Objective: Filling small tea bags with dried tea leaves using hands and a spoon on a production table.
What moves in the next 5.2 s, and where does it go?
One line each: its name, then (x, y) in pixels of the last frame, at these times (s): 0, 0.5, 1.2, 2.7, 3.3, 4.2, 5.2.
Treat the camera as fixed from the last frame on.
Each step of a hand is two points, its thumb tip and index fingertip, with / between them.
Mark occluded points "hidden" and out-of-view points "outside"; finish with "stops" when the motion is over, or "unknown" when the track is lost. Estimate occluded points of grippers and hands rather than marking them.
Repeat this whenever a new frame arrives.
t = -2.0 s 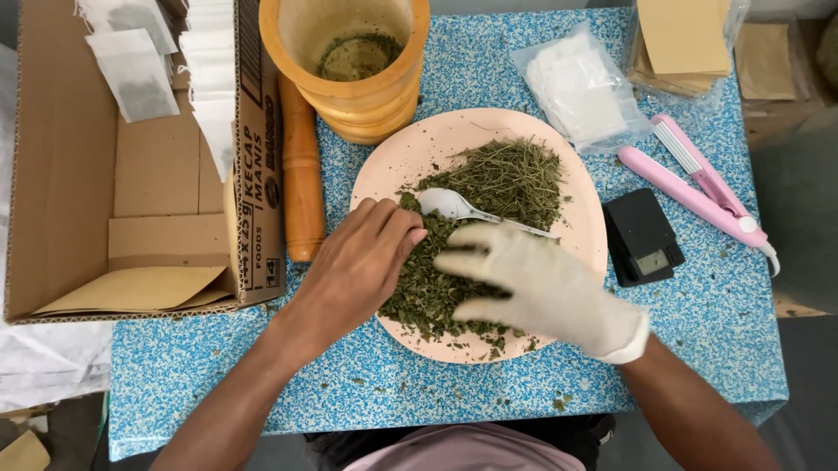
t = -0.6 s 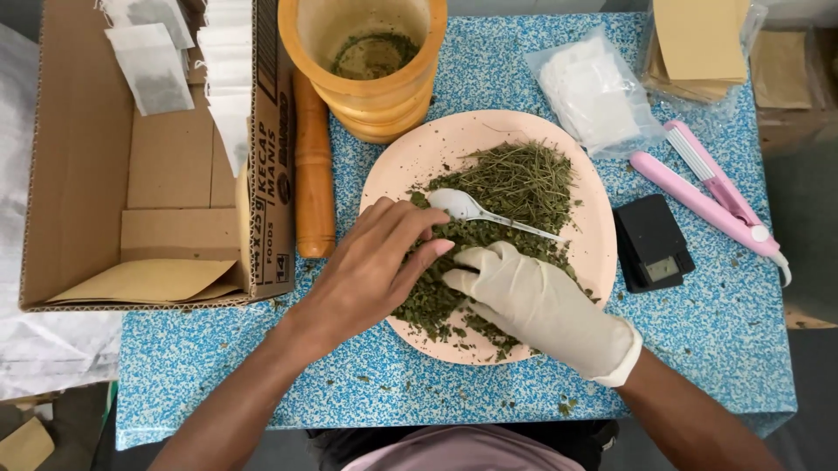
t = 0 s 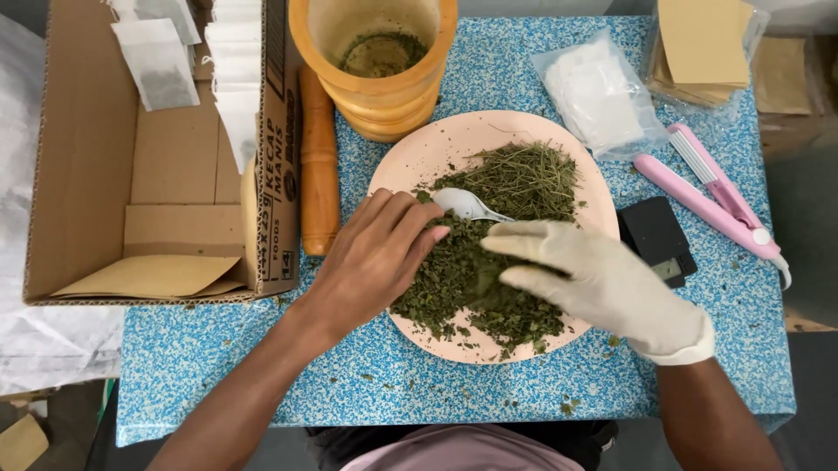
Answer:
clump of dried green tea leaves: hidden hidden hidden hidden hidden (534, 240) (364, 47)
left hand: (444, 234)/(438, 216) (395, 162)/(379, 130) (380, 115)/(384, 90) (415, 162)/(382, 110) (410, 160)/(380, 112) (408, 157)/(385, 108) (402, 158)/(385, 112)
right hand: (511, 278)/(482, 243) (487, 293)/(475, 261) (496, 290)/(475, 272) (428, 14)/outside (498, 276)/(542, 276) (514, 244)/(538, 260) (374, 7)/outside

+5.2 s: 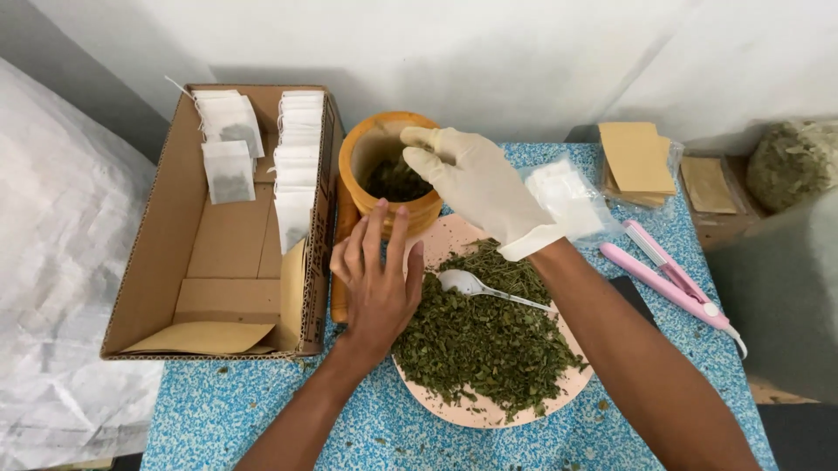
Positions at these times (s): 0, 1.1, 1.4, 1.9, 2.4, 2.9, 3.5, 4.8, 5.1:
clump of dried green tea leaves: hidden hidden hidden hidden (486, 321) (499, 308) (507, 304) (523, 321) (524, 321)
left hand: (416, 243)/(407, 210) (413, 239)/(403, 208) (409, 238)/(404, 208) (410, 239)/(401, 208) (412, 239)/(407, 208) (428, 254)/(426, 226) (478, 305)/(480, 305) (496, 263)/(483, 270) (496, 248)/(475, 261)
right hand: (407, 149)/(407, 133) (427, 367)/(412, 335) (424, 370)/(394, 350) (435, 367)/(410, 339) (476, 326)/(467, 308) (497, 312)/(489, 292) (513, 297)/(509, 281) (519, 321)/(513, 309) (523, 322)/(517, 307)

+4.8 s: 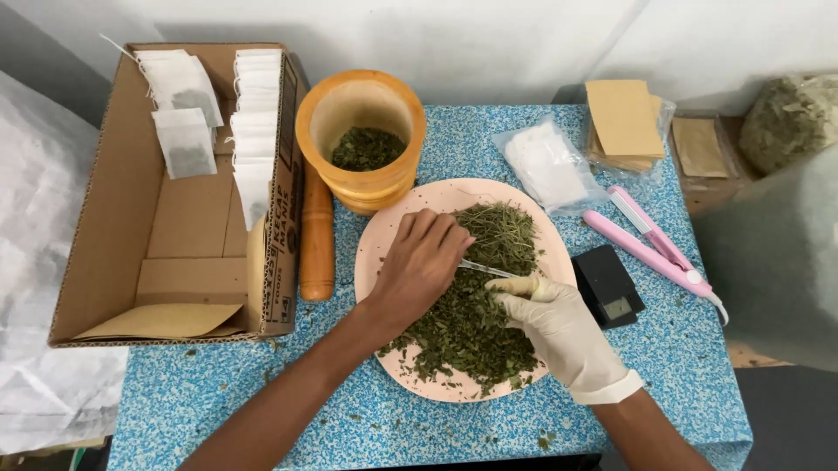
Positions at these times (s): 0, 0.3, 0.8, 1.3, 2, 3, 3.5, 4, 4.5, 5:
clump of dried green tea leaves: (503, 298) (503, 299) (368, 111) hidden hidden hidden hidden hidden hidden hidden
left hand: (472, 240)/(459, 247) (471, 224)/(449, 238) (425, 252)/(411, 264) (411, 244)/(402, 257) stops
right hand: (498, 299)/(493, 286) (502, 299)/(496, 285) (384, 111)/(370, 86) (413, 135)/(408, 173) (458, 311)/(480, 343) (426, 147)/(416, 129) (381, 119)/(374, 106) (417, 297)/(414, 275) (442, 324)/(421, 307) (469, 295)/(461, 274)

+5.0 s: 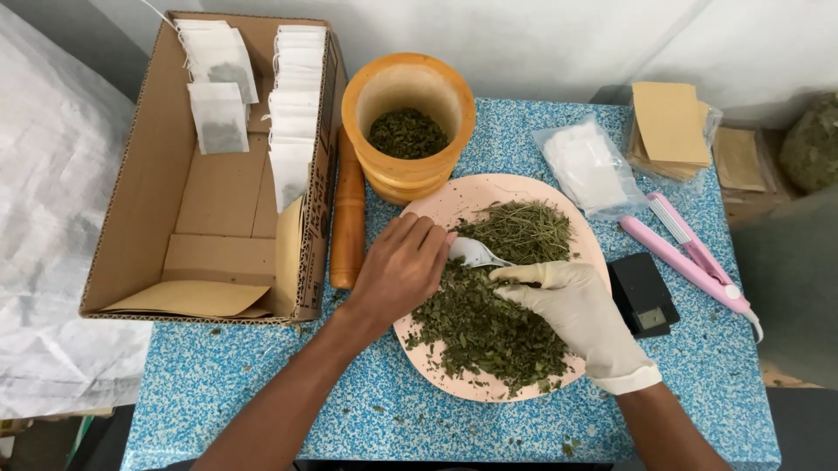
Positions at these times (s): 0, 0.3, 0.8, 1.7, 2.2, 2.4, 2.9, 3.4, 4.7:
left hand: (449, 238)/(441, 248) (474, 262)/(476, 262) (475, 263)/(477, 271) (445, 232)/(436, 250) (430, 221)/(422, 241) (432, 220)/(422, 242) (437, 227)/(427, 249) (441, 225)/(428, 253) (445, 231)/(431, 247)
right hand: (502, 292)/(495, 269) (498, 286)/(496, 265) (502, 283)/(502, 262) (412, 116)/(399, 90) (442, 285)/(434, 267) (460, 308)/(429, 292) (470, 342)/(458, 314) (537, 300)/(501, 276) (500, 303)/(485, 287)

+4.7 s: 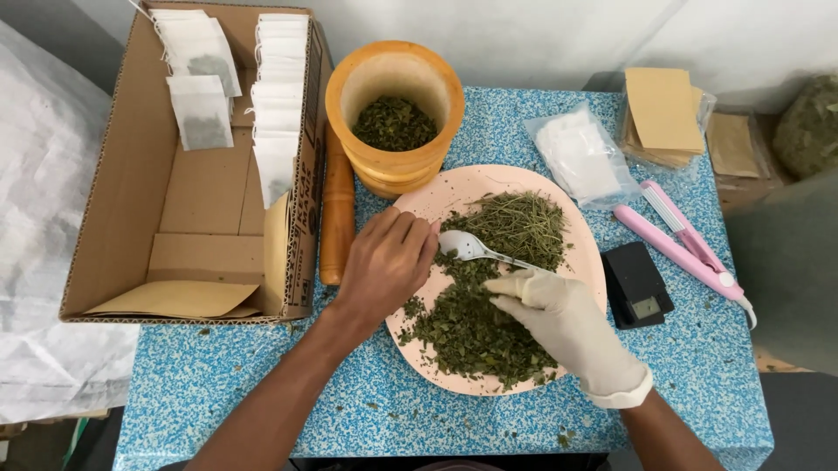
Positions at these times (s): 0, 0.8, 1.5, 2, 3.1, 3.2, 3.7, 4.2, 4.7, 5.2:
clump of dried green tea leaves: (499, 298) (500, 297) (508, 281) (436, 115) hidden hidden hidden hidden hidden hidden
clump of dried green tea leaves: hidden hidden hidden hidden hidden hidden hidden hidden (491, 290) (486, 224)
left hand: (438, 226)/(423, 242) (439, 229)/(425, 243) (460, 252)/(455, 258) (447, 247)/(447, 244) (438, 241)/(436, 247) (438, 240)/(436, 246) (439, 237)/(434, 247) (438, 242)/(436, 247) (440, 242)/(435, 246) (445, 243)/(438, 247)
right hand: (494, 298)/(480, 282) (496, 300)/(484, 284) (501, 281)/(499, 262) (434, 101)/(429, 84) (454, 334)/(451, 297) (462, 330)/(455, 307) (496, 315)/(429, 313) (475, 316)/(459, 302) (484, 301)/(487, 275) (484, 224)/(487, 210)

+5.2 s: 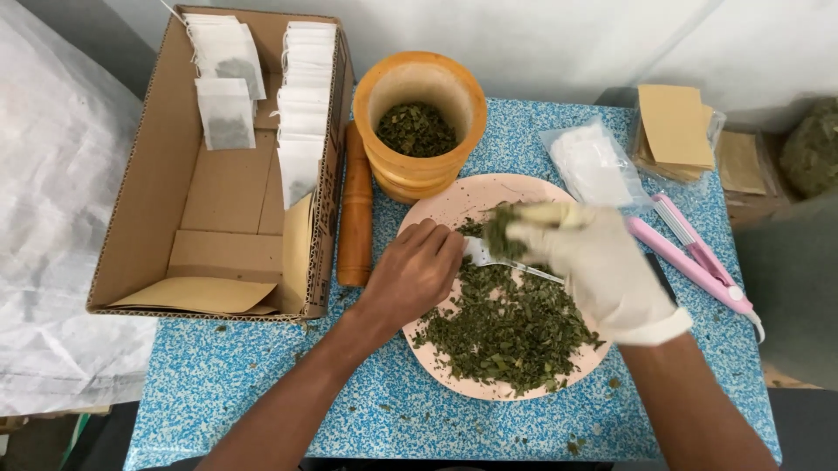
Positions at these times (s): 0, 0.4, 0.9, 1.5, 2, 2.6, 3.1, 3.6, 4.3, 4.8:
clump of dried green tea leaves: (504, 232) (428, 105) hidden hidden hidden hidden hidden hidden hidden hidden
left hand: (461, 249)/(454, 253) (457, 248)/(454, 249) (436, 221)/(436, 222) (432, 220)/(435, 217) (435, 223)/(436, 217) (438, 226)/(442, 218) (436, 226)/(441, 217) (438, 227)/(444, 217) stops
right hand: (503, 231)/(505, 218) (442, 94)/(436, 77) (510, 132)/(495, 125) (458, 246)/(450, 251) (493, 276)/(455, 281) (527, 290)/(482, 277) (517, 301)/(469, 286) (530, 296)/(483, 280) (478, 261)/(506, 269) (527, 246)/(535, 246)

